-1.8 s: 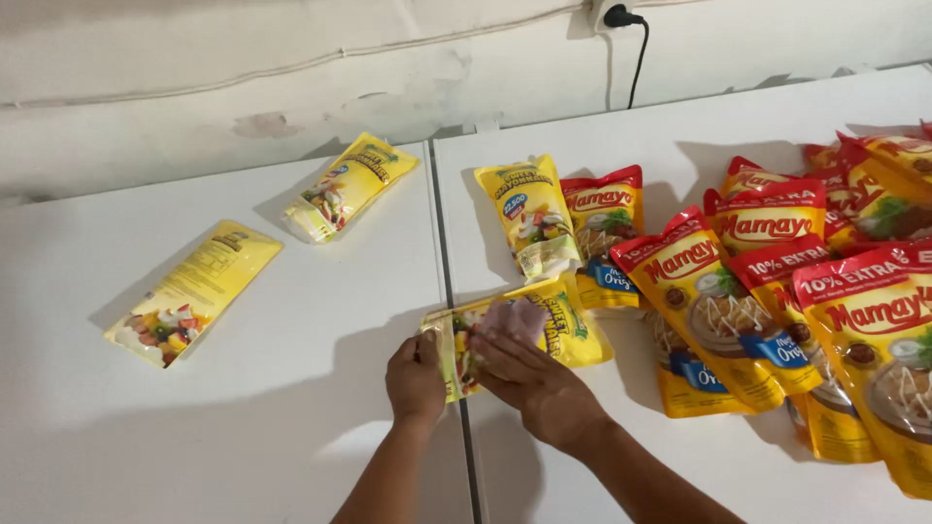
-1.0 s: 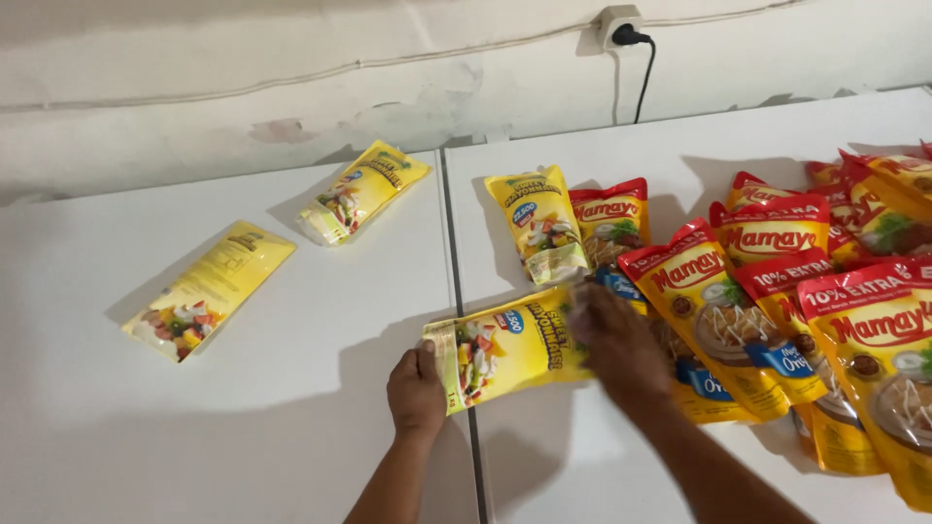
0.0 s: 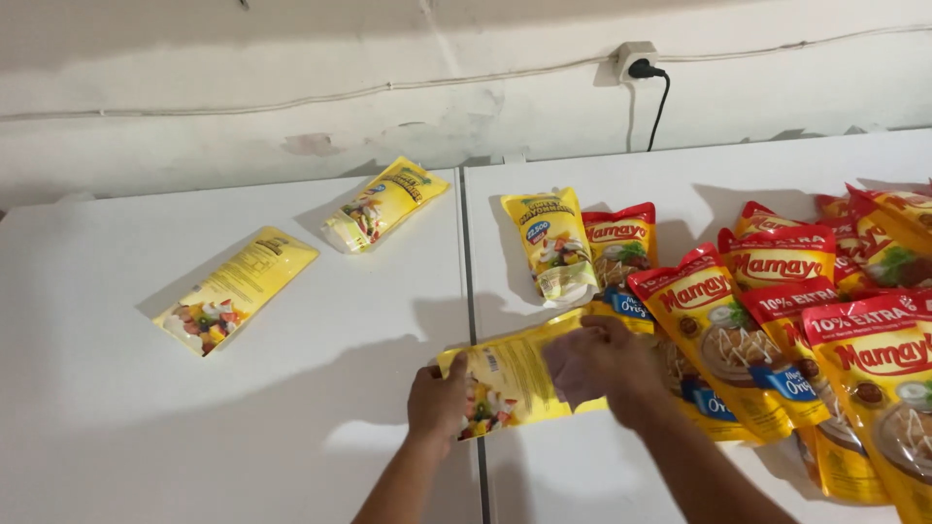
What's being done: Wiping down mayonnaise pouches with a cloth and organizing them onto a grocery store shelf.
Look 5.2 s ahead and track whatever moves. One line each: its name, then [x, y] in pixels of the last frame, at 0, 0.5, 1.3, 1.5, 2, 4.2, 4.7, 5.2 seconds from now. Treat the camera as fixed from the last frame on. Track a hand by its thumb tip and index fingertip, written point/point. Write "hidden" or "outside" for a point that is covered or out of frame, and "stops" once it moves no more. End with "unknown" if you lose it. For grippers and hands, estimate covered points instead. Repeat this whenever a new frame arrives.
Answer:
yellow sweet mayonnaise pouch: [524, 376] [525, 377] [514, 379] [518, 373] [496, 367] [594, 331] [628, 241] outside
small pale purple cloth: [574, 365] [594, 325] [527, 304] [597, 323] [547, 327] hidden hidden hidden
left hand: [461, 354]/[462, 375] [454, 373]/[464, 394] [445, 372]/[456, 391] [437, 366]/[448, 390] [455, 321]/[425, 342] [537, 269]/[571, 281] [570, 178]/[596, 189] outside
right hand: [580, 344]/[580, 324] [612, 373]/[583, 334] [580, 348]/[562, 319] [621, 357]/[610, 338] [551, 356]/[552, 334] unknown

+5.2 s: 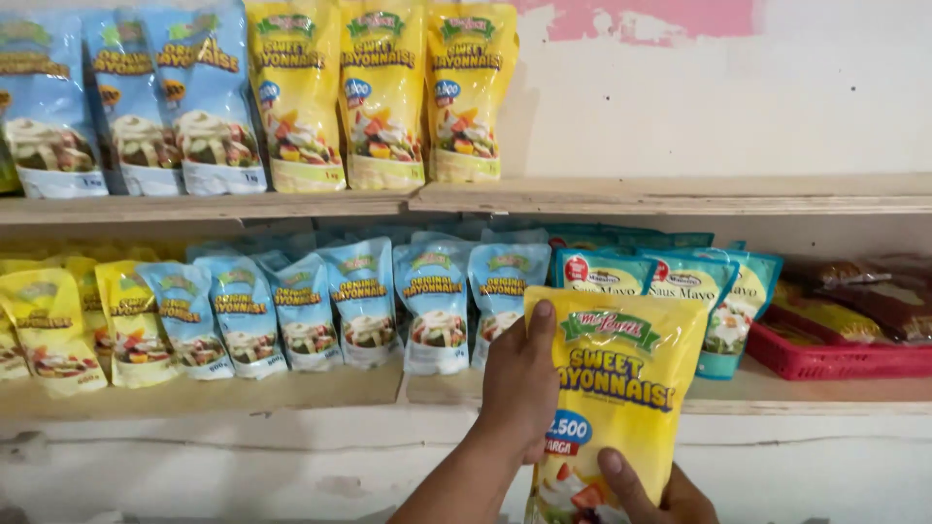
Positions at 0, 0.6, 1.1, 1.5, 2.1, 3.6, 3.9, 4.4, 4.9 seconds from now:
yellow sweet mayonnaise pouch: [612, 415] [645, 264] [697, 97] [567, 88] [492, 93] [464, 91] stops
left hand: [540, 304]/[579, 315] [505, 183]/[493, 186] [484, 181]/[463, 205] [481, 183]/[457, 198] [481, 185]/[453, 199] [445, 158]/[423, 148] [446, 157]/[411, 128] [455, 158]/[426, 113] [457, 161]/[423, 117]
right hand: [621, 484]/[613, 467] [655, 262]/[641, 279] [722, 72]/[682, 107] [572, 66]/[562, 97] [497, 75]/[497, 110] [485, 157]/[486, 154] [484, 157]/[501, 156] [475, 168]/[503, 139] [476, 168]/[500, 145]

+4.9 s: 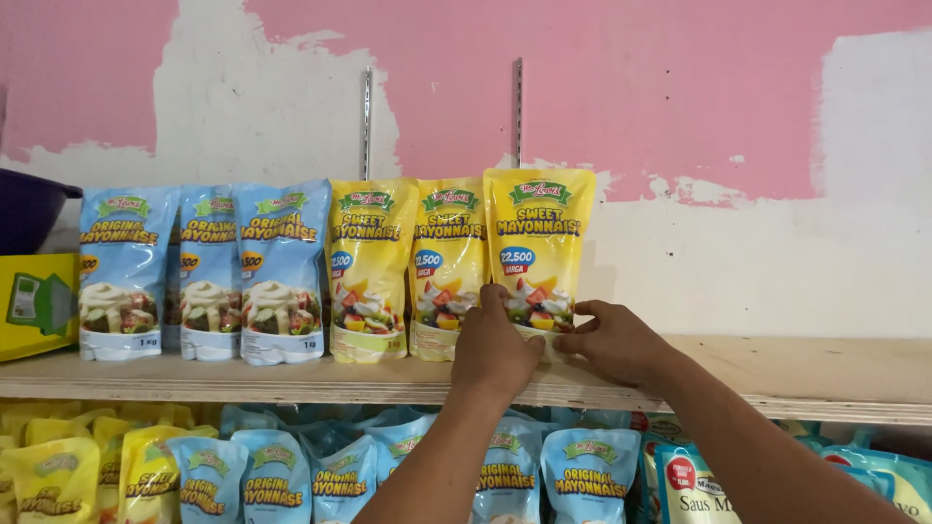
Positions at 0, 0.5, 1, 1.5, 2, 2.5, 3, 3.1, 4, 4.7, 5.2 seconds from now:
left hand: [540, 342]/[504, 294] [535, 345]/[507, 327] unknown
right hand: [556, 344]/[575, 313] [589, 342]/[606, 306] outside outside outside outside outside outside outside outside outside

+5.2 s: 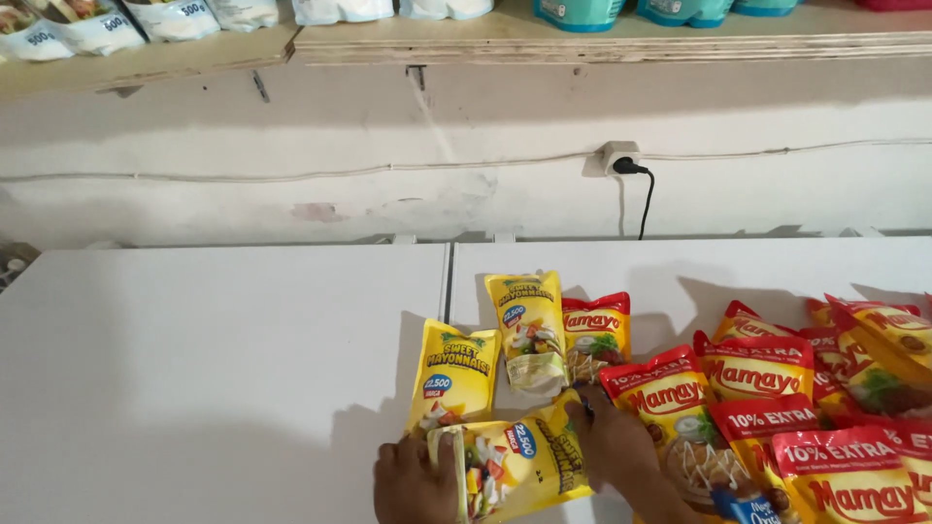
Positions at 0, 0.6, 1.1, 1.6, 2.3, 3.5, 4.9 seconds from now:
yellow sweet mayonnaise pouch: [517, 463] [479, 478] [486, 478] [468, 394] [473, 404] [501, 423] [501, 423]
yellow sweet mayonnaise pouch: [453, 383] [453, 383] [453, 383] [453, 383] [453, 383] [437, 355] [488, 370]
small pale purple cloth: hidden [639, 475] outside [527, 408] [536, 345] hidden hidden
red and yellow Mamayo pouch: [852, 488] [852, 488] [852, 488] [852, 488] [852, 488] [852, 488] outside
left hand: [448, 441]/[425, 451] [393, 443]/[390, 470] [399, 451]/[406, 471] [419, 393]/[417, 413] [406, 398]/[415, 400] [419, 329]/[418, 343] [418, 390]/[406, 398]
right hand: [570, 412]/[582, 389] [616, 408]/[631, 430] [558, 425]/[568, 441] [515, 411]/[526, 384] [533, 355]/[531, 339] [517, 303]/[506, 321] [757, 438]/[785, 463]

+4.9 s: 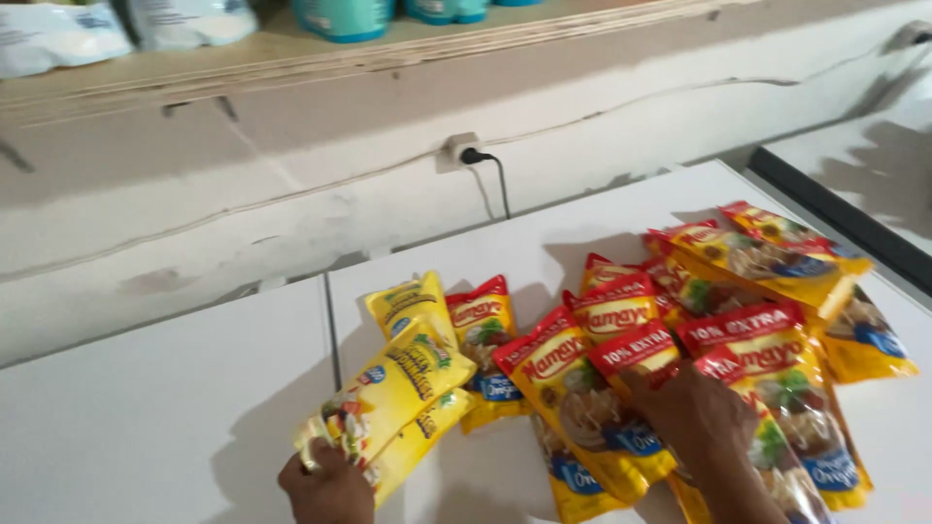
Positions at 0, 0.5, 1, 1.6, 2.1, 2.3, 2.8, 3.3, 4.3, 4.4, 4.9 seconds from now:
yellow sweet mayonnaise pouch: [387, 396] [389, 398] [395, 398] [375, 416] [373, 437] [377, 442] [385, 435] [387, 436] [387, 436] [387, 429] [381, 428]
small pale purple cloth: hidden hidden hidden [403, 381] [405, 413] [407, 378] [409, 360] [408, 361] [385, 389] [387, 364] [405, 379]
red and yellow Mamayo pouch: [750, 437] [732, 414] [631, 342] stops
left hand: [319, 443]/[311, 456] [328, 436]/[313, 450] [313, 428]/[328, 457] [314, 439]/[325, 435] [322, 458]/[342, 454] [319, 461]/[342, 443] [337, 451]/[343, 446] [328, 453]/[339, 458] [315, 438]/[324, 455] [318, 439]/[329, 458] [313, 435]/[320, 446]
right hand: [629, 371]/[656, 384] [639, 301]/[652, 315] [554, 328]/[558, 317] [399, 390]/[399, 344] [413, 390]/[410, 382] [416, 371]/[403, 360] [423, 395]/[409, 366] [440, 386]/[397, 370] [417, 435]/[378, 414] [426, 407]/[402, 379] [439, 396]/[419, 369]

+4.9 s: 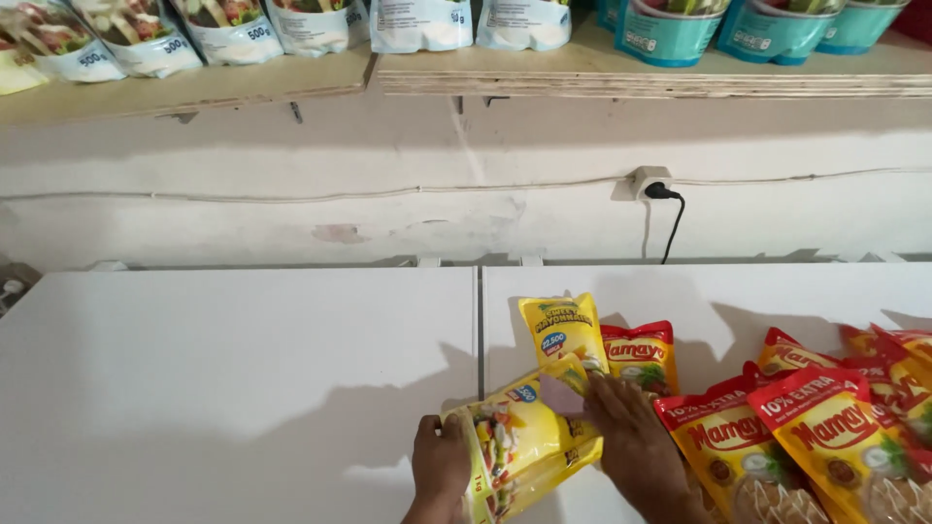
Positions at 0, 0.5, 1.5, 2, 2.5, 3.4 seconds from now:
small pale purple cloth: [562, 396] [594, 403] [594, 380] [608, 410] [481, 413] [579, 363]
left hand: [451, 415]/[450, 427] [431, 406]/[430, 414] [452, 417]/[462, 427] [469, 440]/[463, 428] [444, 421]/[447, 447] [453, 432]/[462, 445]
right hand: [594, 426]/[579, 391] [608, 434]/[594, 396] [614, 434]/[606, 405] [615, 415]/[612, 413] [506, 447]/[503, 401] [581, 394]/[571, 368]

